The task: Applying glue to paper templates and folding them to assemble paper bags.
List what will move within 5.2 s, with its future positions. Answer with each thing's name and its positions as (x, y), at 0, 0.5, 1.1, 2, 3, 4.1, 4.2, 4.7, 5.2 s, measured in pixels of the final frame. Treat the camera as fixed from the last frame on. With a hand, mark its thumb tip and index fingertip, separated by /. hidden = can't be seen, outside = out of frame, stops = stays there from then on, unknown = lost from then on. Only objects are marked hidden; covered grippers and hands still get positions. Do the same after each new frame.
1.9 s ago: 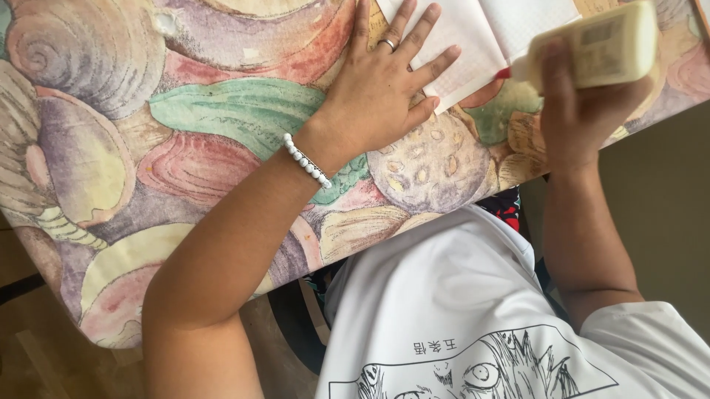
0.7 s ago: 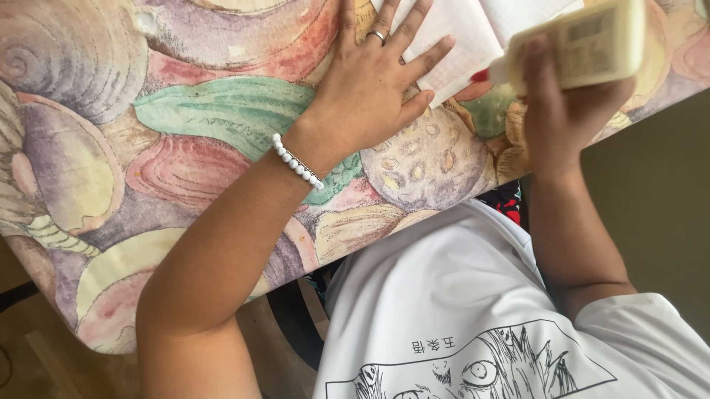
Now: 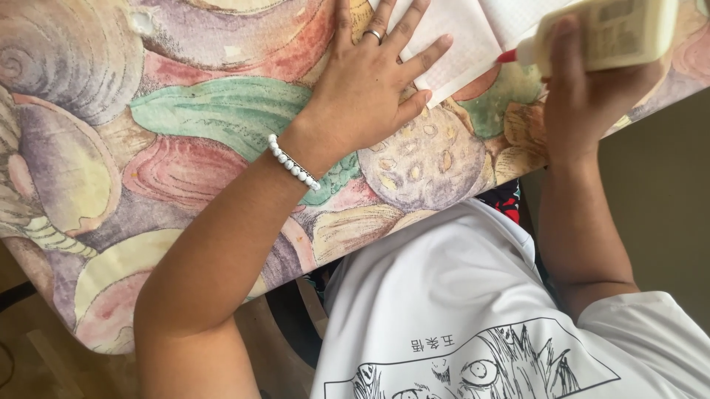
glue bottle with red tip: (597, 31) (570, 46) (693, 27) (599, 50) (581, 43) (633, 15) (604, 25) (614, 23) (670, 12)
orange and white paper bag template: (466, 33) (465, 28) (458, 29) (484, 18) (470, 26) (470, 24) (473, 26) stops
left hand: (433, 93)/(453, 36) (433, 94)/(452, 37) (431, 102)/(452, 58) (448, 74)/(466, 38) (435, 82)/(456, 31) stops
right hand: (568, 12)/(581, 32) (524, 42)/(552, 38) (686, 7)/(677, 21) (547, 50)/(564, 46) (545, 28)/(572, 41) outside/(607, 21) (562, 13)/(562, 31) (569, 10)/(573, 32) outside/(641, 5)

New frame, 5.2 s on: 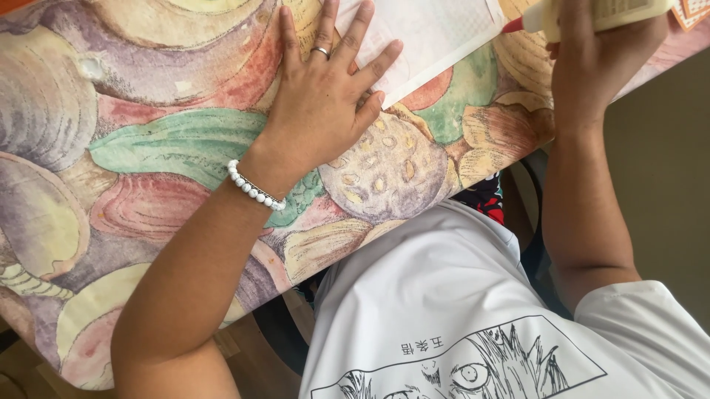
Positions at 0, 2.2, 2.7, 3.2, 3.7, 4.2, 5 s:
glue bottle with red tip: (599, 10) outside stops
orange and white paper bag template: (422, 35) (400, 41) (412, 126) (412, 51) (406, 54) (449, 64) (432, 96)
left hand: (387, 94)/(402, 42) (312, 61)/(345, 76) (366, 61)/(376, 94) (347, 37)/(358, 28) (344, 31)/outside (389, 60)/(397, 30) (384, 54)/(380, 27)
right hand: outside outside (433, 76)/(411, 66) unknown

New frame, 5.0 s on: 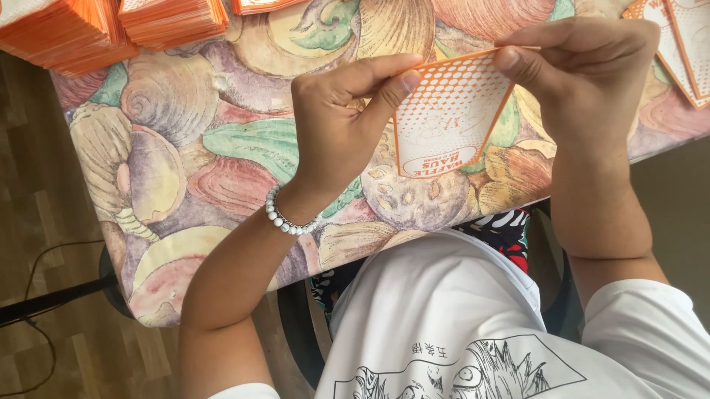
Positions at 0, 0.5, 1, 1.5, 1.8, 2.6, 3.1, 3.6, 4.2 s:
orange and white paper bag template: (448, 114) (445, 133) (458, 81) (451, 110) (450, 103) (460, 105) (468, 121) (455, 119) (455, 121)
left hand: (414, 75)/(414, 60) (420, 82)/(424, 78) (396, 69)/(392, 50) (388, 71)/(376, 20) (404, 67)/(376, 102) (401, 73)/(404, 74) (422, 127)/(430, 97) (435, 154)/(437, 119) (425, 148)/(421, 115)
right hand: (490, 50)/(509, 38) (429, 90)/(438, 41) unknown

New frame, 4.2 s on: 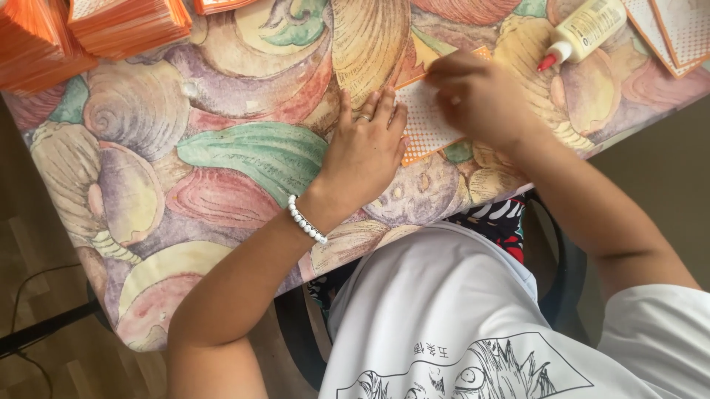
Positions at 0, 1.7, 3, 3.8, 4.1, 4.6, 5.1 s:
stack of Waffle Haus paper bags: (671, 28) (671, 28) (671, 28) outside outside outside outside
left hand: (409, 139)/(402, 105) (470, 212)/(488, 183) (464, 207)/(486, 186) (420, 9)/outside (404, 22)/outside (414, 24)/outside (400, 30)/outside
right hand: (449, 83)/(426, 85) (684, 1)/(704, 18) unknown

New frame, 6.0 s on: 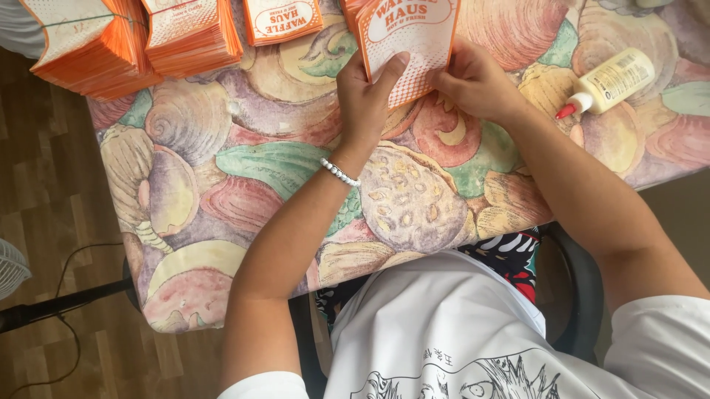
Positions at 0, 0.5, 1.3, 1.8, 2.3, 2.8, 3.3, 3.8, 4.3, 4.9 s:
stack of Waffle Haus paper bags: (407, 44) (397, 46) (427, 64) (422, 60) (421, 59) outside outside outside outside (370, 31)
left hand: (403, 55)/(400, 47) (389, 61)/(372, 25) (391, 60)/(388, 38) (389, 60)/(383, 54) (377, 40)/(364, 64) (429, 17)/(402, 0) (502, 58)/outside (499, 53)/outside (525, 35)/outside (371, 82)/(365, 78)
right hand: (425, 71)/(408, 48) (455, 58)/(454, 46) (490, 60)/(492, 8) (466, 55)/(473, 40) (465, 49)/(457, 32) outside outside outside outside (419, 51)/(399, 47)

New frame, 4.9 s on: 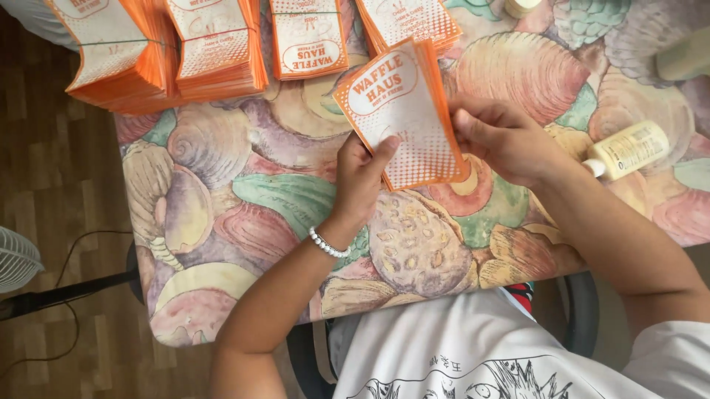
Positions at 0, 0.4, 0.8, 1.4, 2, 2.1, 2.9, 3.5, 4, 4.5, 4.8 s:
left hand: (396, 138)/(390, 130) (397, 141)/(389, 135) (397, 142)/(394, 131) (400, 143)/(397, 132) (403, 144)/(398, 130) (403, 145)/(398, 131) (402, 143)/(400, 130) (409, 146)/(408, 136) (408, 146)/(406, 141) stops
right hand: (446, 119)/(426, 110) (450, 130)/(447, 122) (473, 104)/(486, 115) (475, 98)/(478, 114) (480, 101)/(481, 105) (479, 93)/(481, 98) (472, 109)/(485, 58) (479, 103)/(488, 94) (475, 110)/(485, 96) (474, 115)/(482, 101) (473, 114)/(478, 72)

